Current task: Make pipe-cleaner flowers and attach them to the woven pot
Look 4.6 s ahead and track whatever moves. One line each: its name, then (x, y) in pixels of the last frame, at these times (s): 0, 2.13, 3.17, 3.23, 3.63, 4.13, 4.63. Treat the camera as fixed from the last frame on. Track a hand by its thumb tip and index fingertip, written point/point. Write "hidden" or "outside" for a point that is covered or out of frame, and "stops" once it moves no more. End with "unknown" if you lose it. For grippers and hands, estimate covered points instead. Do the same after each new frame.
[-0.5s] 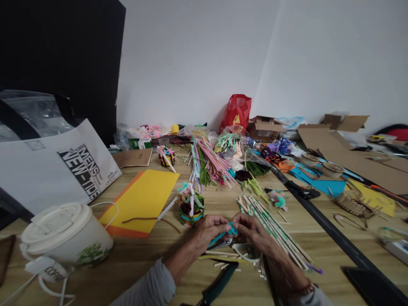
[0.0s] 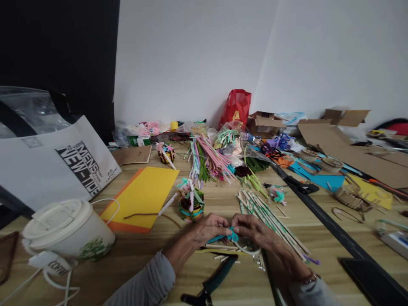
turquoise pipe-cleaner flower: (233, 235) (239, 222) (236, 221) (236, 221) (234, 224) (234, 221) (231, 219)
left hand: (233, 235)/(230, 234) (237, 223)/(235, 223) (234, 223)/(235, 224) (234, 223)/(236, 224) (236, 229)/(236, 227) (231, 227)/(234, 228) (229, 222)/(231, 221)
right hand: (234, 230)/(235, 234) (234, 221)/(228, 225) (234, 214)/(233, 212) (234, 214)/(233, 212) (233, 216)/(232, 214) (234, 214)/(233, 214) (232, 215)/(231, 220)

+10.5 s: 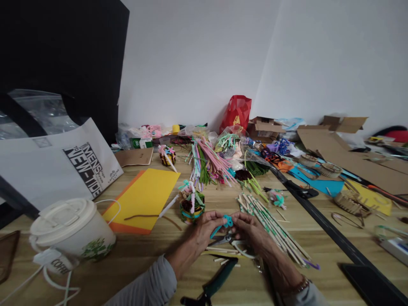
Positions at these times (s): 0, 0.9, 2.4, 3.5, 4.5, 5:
right hand: (231, 219)/(229, 222) (231, 222)/(229, 227) (232, 222)/(232, 225) (236, 217)/(233, 221) (234, 224)/(232, 228) (237, 212)/(236, 227)

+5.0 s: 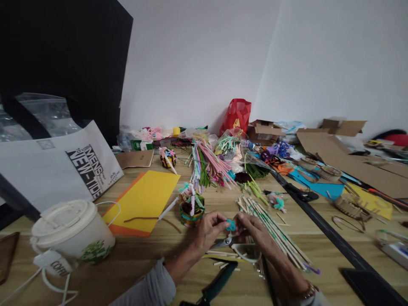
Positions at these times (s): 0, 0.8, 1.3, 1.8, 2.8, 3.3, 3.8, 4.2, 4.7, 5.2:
right hand: (237, 215)/(236, 230) (232, 226)/(233, 231) (233, 227)/(235, 234) (233, 225)/(234, 232) (231, 226)/(233, 228) (232, 222)/(234, 229) (233, 220)/(234, 228) (233, 220)/(234, 226) (233, 219)/(234, 226) (230, 228)/(231, 230)

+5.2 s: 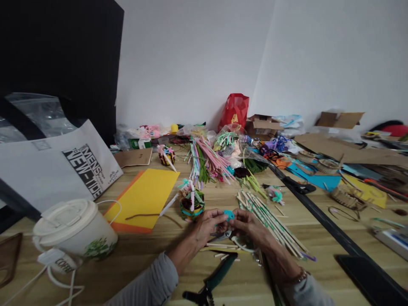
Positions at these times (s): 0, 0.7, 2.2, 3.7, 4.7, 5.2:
turquoise pipe-cleaner flower: (229, 216) (230, 216) (229, 218) (227, 227) stops
left hand: (229, 217)/(227, 221) (228, 216)/(228, 223) (227, 213)/(228, 220) (230, 226)/(227, 225) stops

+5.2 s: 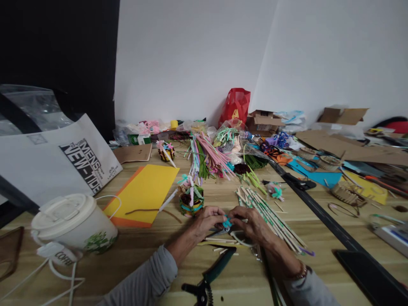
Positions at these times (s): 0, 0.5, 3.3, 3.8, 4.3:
turquoise pipe-cleaner flower: (226, 223) (227, 216) (225, 214) (226, 210) (225, 211)
left hand: (230, 220)/(226, 220) (229, 215)/(226, 216) (228, 213)/(225, 216) (227, 210)/(227, 211) (229, 212)/(228, 214)
right hand: (230, 220)/(229, 224) (231, 216)/(231, 216) (230, 212)/(230, 216) (229, 211)/(229, 209) (229, 213)/(230, 215)

